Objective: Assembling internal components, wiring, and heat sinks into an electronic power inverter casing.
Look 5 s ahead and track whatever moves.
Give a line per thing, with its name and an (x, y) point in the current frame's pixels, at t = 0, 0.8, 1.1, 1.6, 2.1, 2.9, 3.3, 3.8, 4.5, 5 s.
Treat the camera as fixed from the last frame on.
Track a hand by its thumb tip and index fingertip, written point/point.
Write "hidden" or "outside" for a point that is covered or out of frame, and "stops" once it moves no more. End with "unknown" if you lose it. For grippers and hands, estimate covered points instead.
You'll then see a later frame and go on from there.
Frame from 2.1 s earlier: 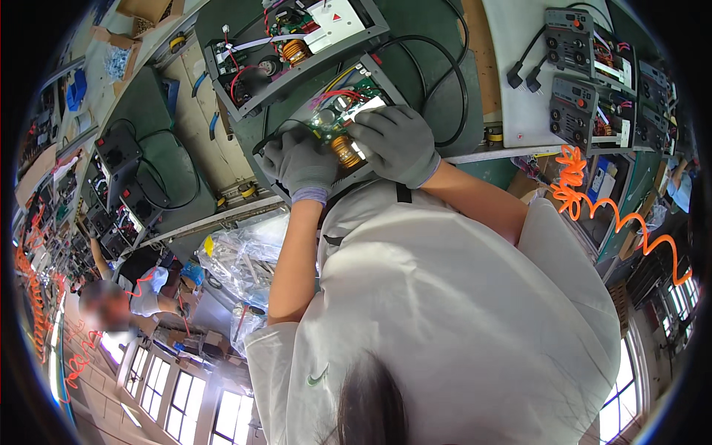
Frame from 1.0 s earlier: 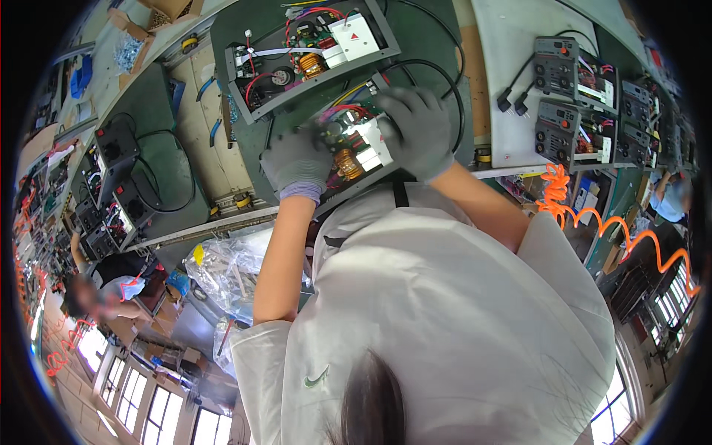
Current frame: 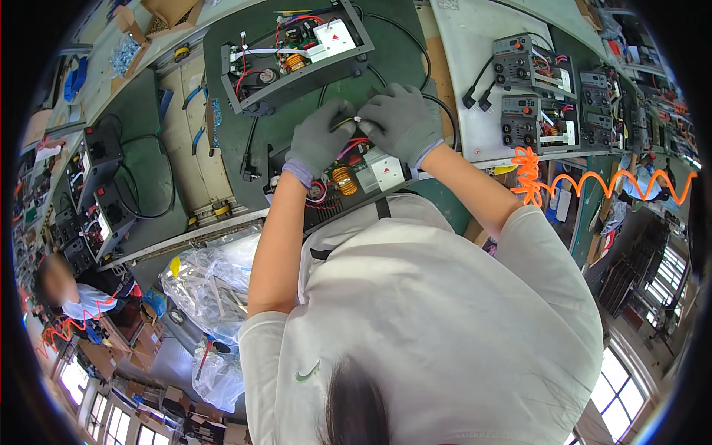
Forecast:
open grey inverter chassis: (339, 167) (339, 167) (340, 168) (341, 169) (342, 167) (339, 158) (332, 148) (323, 143) stops
left hand: (348, 128)/(344, 111) (342, 127)/(337, 105) (343, 127)/(340, 105) (337, 126)/(342, 106) (333, 131)/(333, 111) (326, 123)/(329, 105) (310, 109)/(317, 98) (320, 103)/(318, 89) (325, 86)/(333, 79) (341, 94)/(341, 87)
right hand: (367, 126)/(366, 120) (376, 125)/(369, 121) (372, 123)/(372, 120) (377, 130)/(376, 124) (377, 125)/(380, 121) (370, 108)/(364, 101) (348, 92)/(343, 83) (336, 93)/(333, 89) (363, 82)/(364, 78) (363, 107)/(364, 97)

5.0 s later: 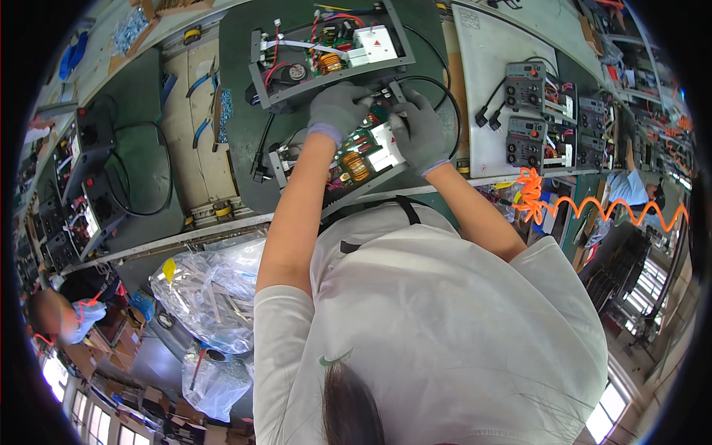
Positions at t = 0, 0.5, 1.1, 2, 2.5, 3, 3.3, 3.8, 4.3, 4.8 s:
open grey inverter chassis: (346, 151) (351, 155) (353, 152) (350, 154) (350, 155) (348, 152) (348, 153) (353, 167) stops
left hand: (368, 101)/(367, 94) (376, 102)/(376, 95) (383, 100)/(383, 93) (379, 106)/(375, 100) (380, 104)/(375, 101) (360, 101)/(363, 89) (295, 122)/(298, 108) (331, 140)/(345, 117) (365, 139)/(366, 124) (390, 131)/(394, 122)
right hand: (394, 118)/(395, 108) (399, 116)/(400, 109) (398, 119)/(398, 111) (405, 109)/(410, 96) (406, 110)/(410, 96) (404, 112)/(407, 95) (394, 109)/(403, 85) (392, 136)/(399, 112) (409, 146)/(411, 135) (409, 150)/(404, 134)

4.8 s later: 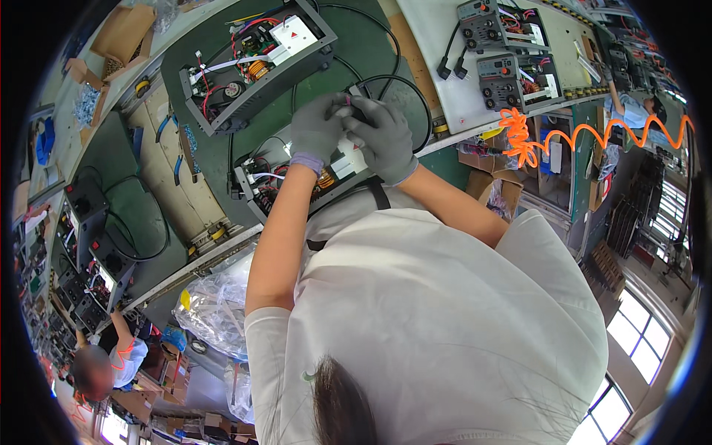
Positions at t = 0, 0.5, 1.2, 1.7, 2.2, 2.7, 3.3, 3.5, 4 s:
left hand: (341, 113)/(343, 104) (347, 115)/(342, 101) (327, 117)/(330, 102) (334, 107)/(336, 97) (359, 120)/(356, 110) (345, 116)/(344, 106) (336, 108)/(334, 103) (334, 109)/(332, 104) (343, 107)/(339, 101)
right hand: (360, 128)/(349, 114) (363, 116)/(360, 100) (368, 116)/(367, 105) (364, 120)/(362, 109) (363, 109)/(362, 106) (361, 106)/(358, 98) (357, 111)/(364, 93) stops

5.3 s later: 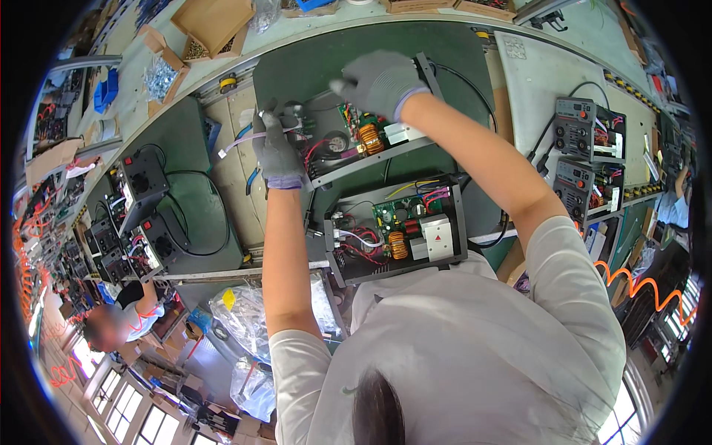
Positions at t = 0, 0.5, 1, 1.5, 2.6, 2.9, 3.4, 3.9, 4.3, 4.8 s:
left hand: (268, 110)/(276, 102) (288, 117)/(289, 109) (276, 118)/(283, 106) (271, 119)/(282, 106) (273, 136)/(286, 121) (279, 148)/(293, 129) (259, 146)/(290, 135) (247, 153)/(281, 126) (258, 144)/(280, 117) (262, 136)/(283, 113)
right hand: (343, 84)/(358, 79) (312, 121)/(312, 114) (332, 129)/(332, 124) (330, 131)/(331, 127) (321, 129)/(321, 129) (320, 115)/(319, 111) (315, 132)/(317, 128) (319, 131)/(323, 127) (321, 133)/(319, 131) (318, 134)/(314, 129)

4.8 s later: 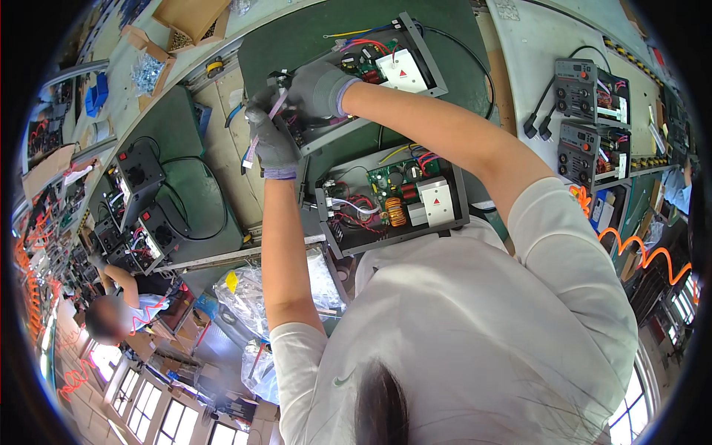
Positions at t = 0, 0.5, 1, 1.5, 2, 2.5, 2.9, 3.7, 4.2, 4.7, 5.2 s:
left hand: (245, 109)/(267, 86) (250, 109)/(272, 81) (216, 110)/(241, 91) (242, 111)/(255, 91) (254, 100)/(266, 80) (253, 102)/(263, 85) (259, 98)/(263, 82) (259, 100)/(266, 84) (260, 101)/(266, 84) (262, 100)/(268, 86) (275, 89)/(272, 88)
right hand: (306, 104)/(302, 100) (287, 113)/(289, 101) (289, 93)/(284, 85) (305, 77)/(303, 74) (293, 83)/(294, 77) (296, 71)/(296, 67) (291, 74)/(285, 67) (304, 74)/(302, 71) (317, 68)/(322, 62) (298, 69)/(289, 63) (295, 86)/(282, 83)

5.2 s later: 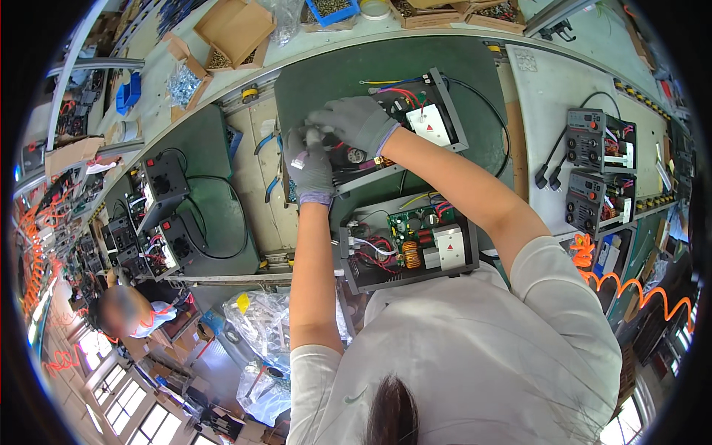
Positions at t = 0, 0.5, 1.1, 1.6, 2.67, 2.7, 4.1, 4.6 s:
left hand: (311, 129)/(307, 126) (302, 132)/(288, 122) (312, 128)/(304, 119) (313, 127)/(308, 119) (307, 131)/(307, 120) (307, 131)/(307, 120) (367, 155)/(353, 141) (343, 132)/(334, 126)
right hand: (329, 128)/(317, 123) (336, 120)/(329, 117) (336, 119)/(332, 114) (336, 117)/(334, 112) (332, 120)/(328, 116) (332, 119)/(328, 115) (376, 141)/(365, 126) (344, 184)/(353, 175)

